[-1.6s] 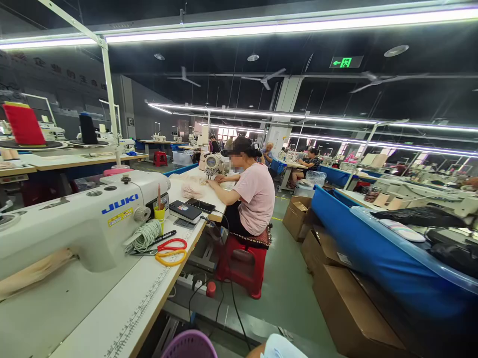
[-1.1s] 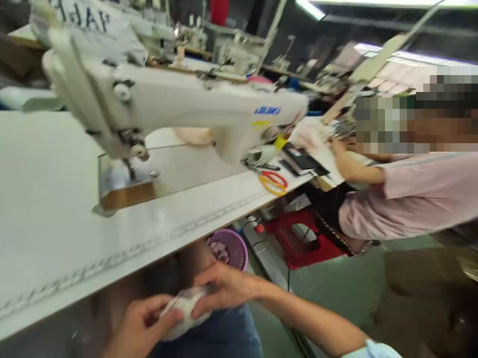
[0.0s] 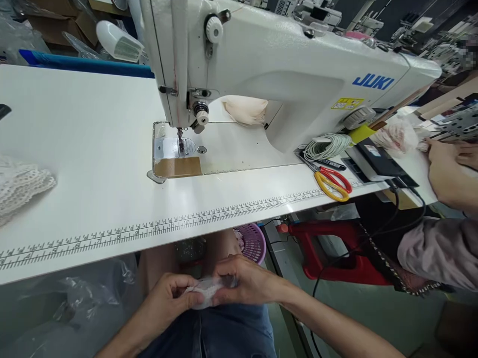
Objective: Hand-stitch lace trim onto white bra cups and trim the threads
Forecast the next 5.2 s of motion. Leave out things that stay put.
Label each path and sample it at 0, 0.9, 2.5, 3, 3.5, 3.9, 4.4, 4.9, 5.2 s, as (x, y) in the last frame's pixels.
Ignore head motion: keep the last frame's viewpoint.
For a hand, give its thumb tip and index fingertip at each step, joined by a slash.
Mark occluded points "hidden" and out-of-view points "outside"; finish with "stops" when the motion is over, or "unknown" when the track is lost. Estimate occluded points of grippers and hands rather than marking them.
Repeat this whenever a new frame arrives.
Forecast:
white lace bra cup: (207, 291) (198, 299) hidden hidden (223, 280) (217, 284) (215, 291) (211, 293) (211, 292)
left hand: (208, 294)/(204, 301) (198, 303)/(191, 312) unknown

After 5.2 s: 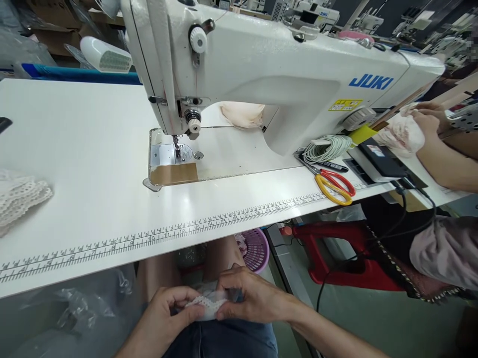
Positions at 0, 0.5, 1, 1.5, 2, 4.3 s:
white lace bra cup: (208, 302) (205, 304) (200, 305) (205, 305) (207, 300) (94, 171)
left hand: (209, 305)/(208, 312) (210, 310)/(207, 312) (204, 305)/(197, 318) (210, 304)/(205, 319) (204, 304)/(203, 310) unknown
right hand: (217, 322)/(222, 308) (215, 323)/(222, 310) (221, 327)/(224, 316) (211, 322)/(219, 312) (215, 311)/(222, 303) (226, 293)/(229, 294)

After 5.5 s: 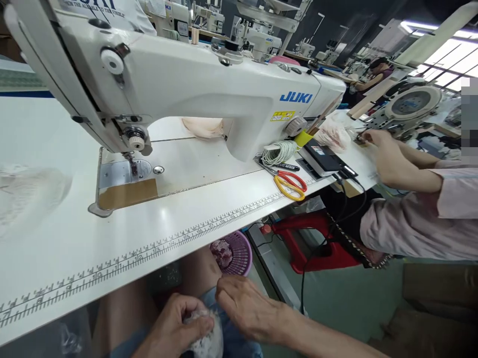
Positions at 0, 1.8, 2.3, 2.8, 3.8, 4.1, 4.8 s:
white lace bra cup: (207, 336) hidden hidden (227, 286) (231, 281) (232, 298) (218, 303)

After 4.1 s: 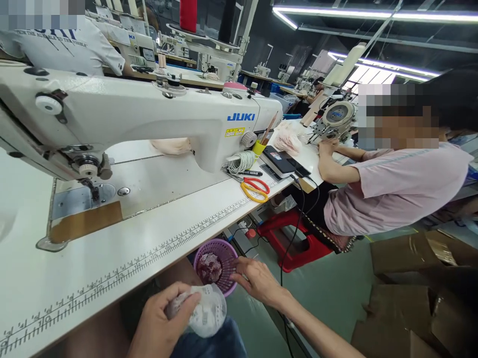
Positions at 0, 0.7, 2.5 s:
white lace bra cup: (204, 308) (186, 316) (33, 314)
left hand: (200, 289)/(197, 303) (186, 303)/(189, 313) (42, 269)/(28, 296)
right hand: (227, 273)/(231, 279) (190, 312)/(203, 310) unknown

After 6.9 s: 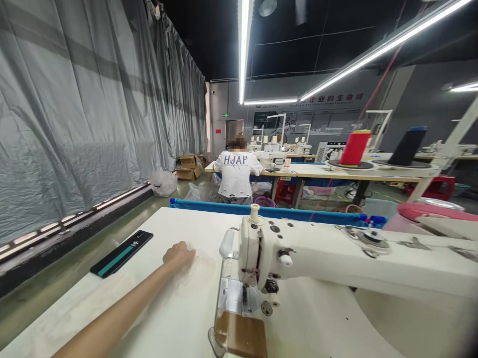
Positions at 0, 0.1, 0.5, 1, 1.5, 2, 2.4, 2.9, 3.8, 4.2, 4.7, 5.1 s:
white lace bra cup: (191, 271) (191, 270) (199, 276) outside hidden hidden hidden hidden hidden hidden hidden hidden
left hand: (194, 249)/(186, 254) (194, 251)/(187, 254) (205, 257)/(200, 258) outside unknown

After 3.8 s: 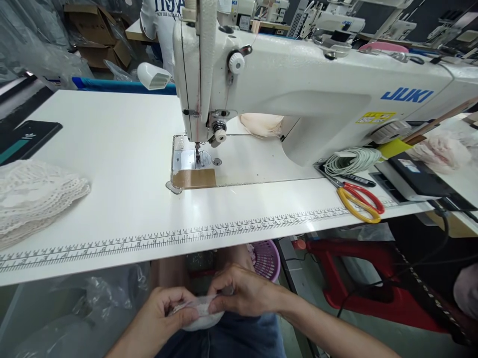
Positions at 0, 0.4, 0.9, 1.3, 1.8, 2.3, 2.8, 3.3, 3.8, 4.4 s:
white lace bra cup: (200, 312) (197, 315) (199, 322) (204, 315) (204, 316) (200, 315) (204, 318) (205, 319) (204, 323) (214, 316)
left hand: (205, 312)/(199, 318) (200, 325)/(194, 327) (204, 322)/(194, 332) (202, 327)/(197, 327) (204, 323)/(194, 329) (198, 323)/(187, 332) (206, 321)/(196, 332) (202, 320)/(189, 332) (211, 322)/(202, 329) (211, 318)/(203, 323)
right hand: (208, 315)/(209, 312) (212, 326)/(210, 317) (208, 332)/(209, 318) (219, 317)/(217, 313) (216, 322)/(217, 316) (218, 324)/(215, 317) (225, 327)/(220, 318) (227, 336)/(226, 320) (226, 343)/(221, 324) (219, 328)/(223, 318)

